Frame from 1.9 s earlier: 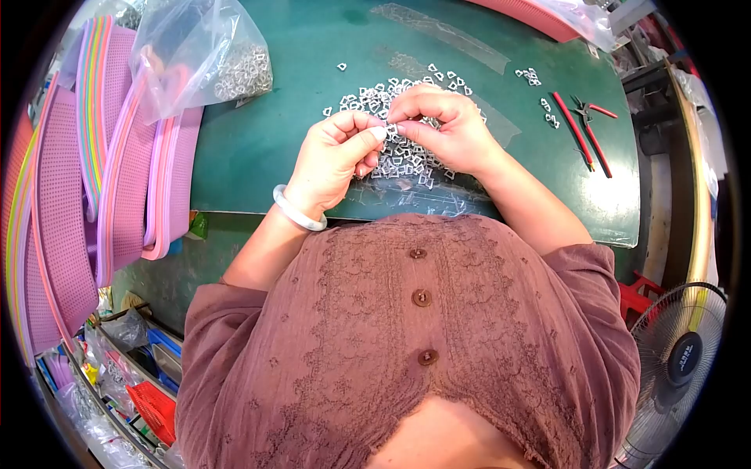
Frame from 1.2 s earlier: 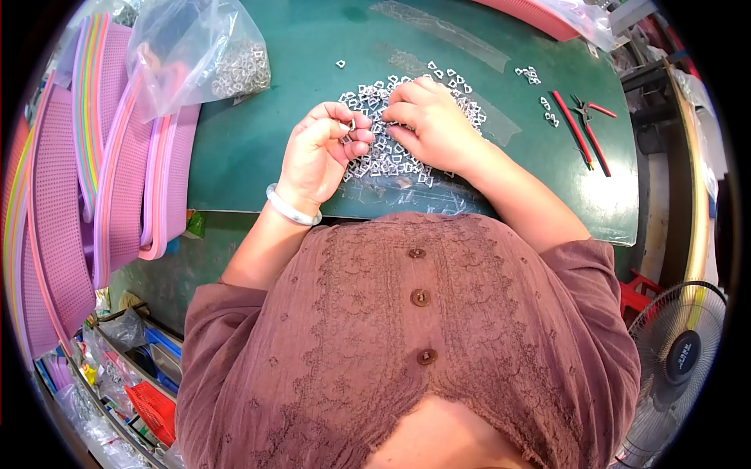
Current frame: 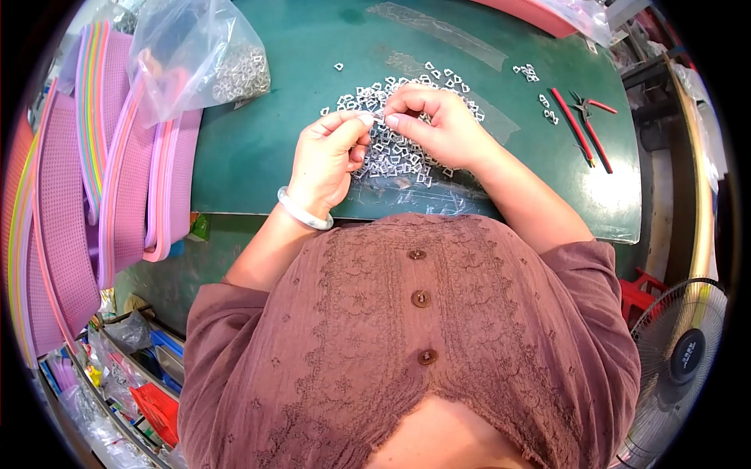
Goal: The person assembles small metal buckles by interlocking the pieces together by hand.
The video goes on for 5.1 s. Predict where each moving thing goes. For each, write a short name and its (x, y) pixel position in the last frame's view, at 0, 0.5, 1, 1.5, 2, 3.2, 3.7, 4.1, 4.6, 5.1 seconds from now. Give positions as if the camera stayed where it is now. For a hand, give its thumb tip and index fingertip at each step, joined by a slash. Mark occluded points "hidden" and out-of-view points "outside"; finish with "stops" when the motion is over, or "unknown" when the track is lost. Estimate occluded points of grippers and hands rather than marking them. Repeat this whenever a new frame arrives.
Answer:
small metal buckle: (379, 118) (383, 123) (383, 123) (384, 126) (353, 131) hidden hidden hidden hidden hidden
left hand: (367, 118)/(370, 120) (373, 123)/(377, 131) (373, 123)/(375, 132) (372, 125)/(376, 123) (345, 124)/(355, 118) (380, 126)/(385, 129) (368, 122)/(381, 129) (365, 120)/(378, 126) (365, 115)/(379, 127) (359, 116)/(366, 124)
right hand: (391, 121)/(389, 120) (393, 120)/(395, 125) (393, 119)/(391, 123) (394, 124)/(388, 122) (396, 141)/(388, 134) (393, 116)/(392, 124) (395, 114)/(392, 124) (392, 118)/(390, 121) (393, 123)/(391, 122) (397, 115)/(394, 110)

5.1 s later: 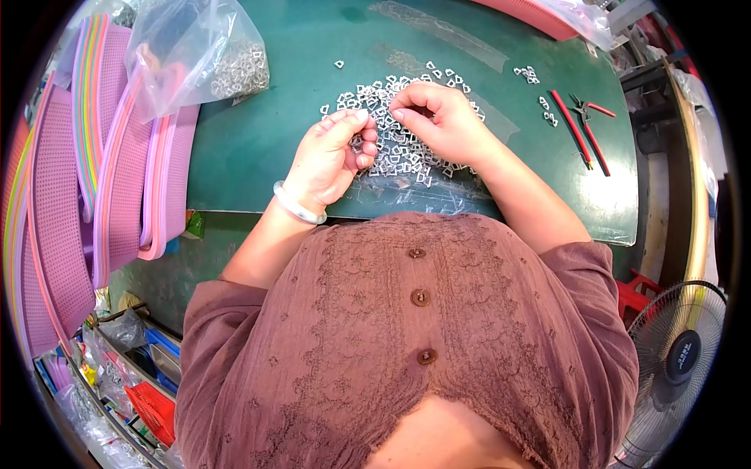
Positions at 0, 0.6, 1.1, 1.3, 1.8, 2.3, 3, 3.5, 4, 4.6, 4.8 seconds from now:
bunch of small metal buckles: (356, 142) (351, 142) (351, 141) (356, 143) (339, 155) hidden hidden hidden hidden (347, 136) (350, 143)
small metal buckle: hidden hidden hidden hidden hidden (365, 127) (376, 118) (382, 114) (385, 119) hidden hidden
left hand: (361, 114)/(367, 123) (355, 116)/(367, 120) (349, 116)/(368, 119) (350, 112)/(375, 119) (345, 124)/(360, 132) (354, 124)/(362, 127) (367, 121)/(374, 125) (370, 116)/(378, 122) (373, 120)/(377, 118) (345, 119)/(355, 113) (356, 122)/(364, 120)
right hand: (399, 114)/(396, 109) (400, 126)/(394, 124) (397, 123)/(395, 120) (386, 127)/(382, 120) (383, 118)/(387, 114) (378, 129)/(372, 120) (387, 115)/(388, 122) (394, 113)/(390, 118) (397, 115)/(389, 112) (401, 118)/(397, 113) (397, 110)/(397, 107)

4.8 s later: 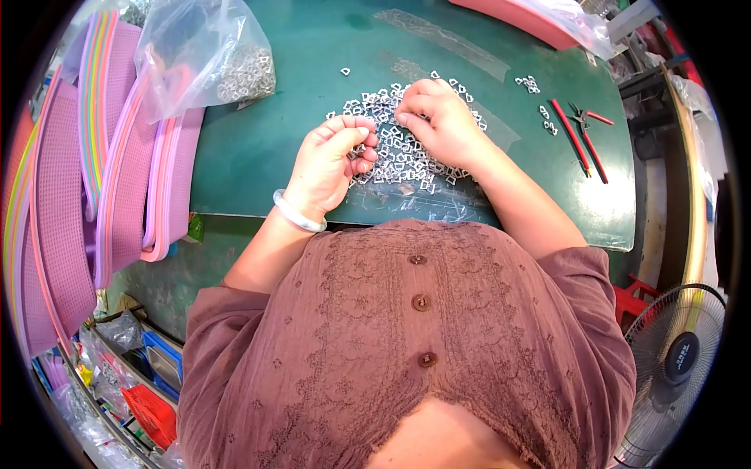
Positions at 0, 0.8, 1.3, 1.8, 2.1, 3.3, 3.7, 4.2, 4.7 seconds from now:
left hand: (363, 129)/(370, 127) (385, 125)/(389, 127) (387, 125)/(391, 128) unknown
right hand: (403, 118)/(403, 115) (407, 114)/(404, 124) (406, 119)/(404, 126) (407, 120)/(401, 120) (409, 116)/(402, 111) (405, 114)/(400, 120) (405, 119)/(406, 130) (406, 120)/(403, 122) (407, 118)/(401, 114)

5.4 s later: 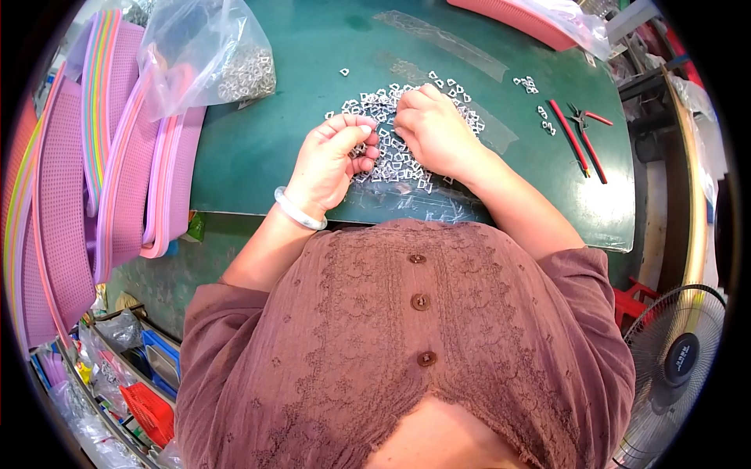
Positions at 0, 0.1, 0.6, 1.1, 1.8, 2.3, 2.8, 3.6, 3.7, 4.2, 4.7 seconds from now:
left hand: (365, 129)/(370, 127) (369, 129)/(373, 129) (378, 128)/(380, 134) (373, 125)/(379, 133) (376, 127)/(385, 139) (373, 124)/(381, 130) (377, 127)/(384, 131) (348, 124)/(357, 127) (349, 125)/(358, 128) (356, 129)/(362, 130) (373, 125)/(380, 127)
right hand: (402, 130)/(402, 124) (399, 126)/(399, 121) (400, 117)/(396, 127) (397, 122)/(398, 132) (401, 122)/(398, 129) (401, 124)/(398, 120) (400, 129)/(395, 126) (398, 136)/(394, 135) (396, 133)/(394, 133) (391, 131)/(391, 128) (393, 110)/(388, 114)

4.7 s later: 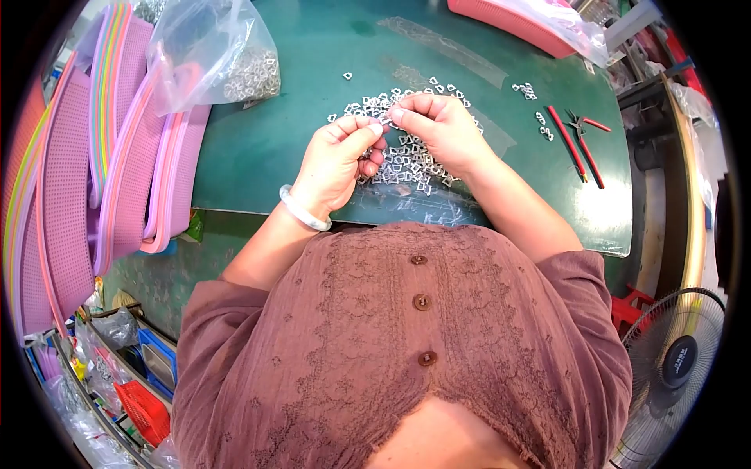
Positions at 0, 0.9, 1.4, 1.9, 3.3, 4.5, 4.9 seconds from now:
right hand: (395, 113)/(390, 116) (401, 120)/(397, 126) (398, 123)/(393, 124) (397, 124)/(392, 124) (398, 130)/(395, 132) (400, 129)/(394, 133) (403, 133)/(393, 127)

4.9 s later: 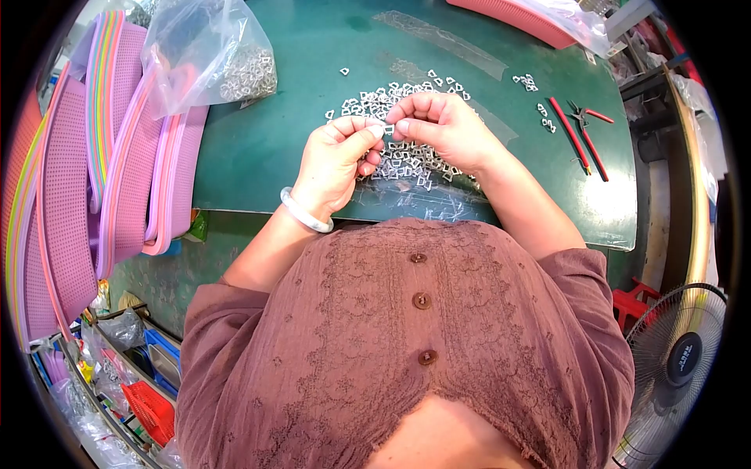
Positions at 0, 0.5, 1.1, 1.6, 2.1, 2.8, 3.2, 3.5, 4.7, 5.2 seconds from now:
small metal buckle: (388, 129) (358, 129) hidden hidden hidden hidden hidden hidden hidden hidden
left hand: (377, 130)/(380, 129) (348, 124)/(357, 121) (380, 133)/(388, 134) (379, 122)/(385, 127) (379, 127)/(384, 132) (374, 126)/(383, 131) (369, 122)/(377, 129) (367, 119)/(375, 128) (374, 123)/(383, 128) (374, 128)/(379, 125)
right hand: (400, 128)/(390, 122) (407, 139)/(400, 132) (393, 119)/(389, 121) (401, 113)/(395, 114) (397, 119)/(396, 128) (396, 121)/(395, 128) (395, 125)/(392, 124) (396, 123)/(390, 121) (399, 122)/(396, 115) (400, 112)/(394, 109)

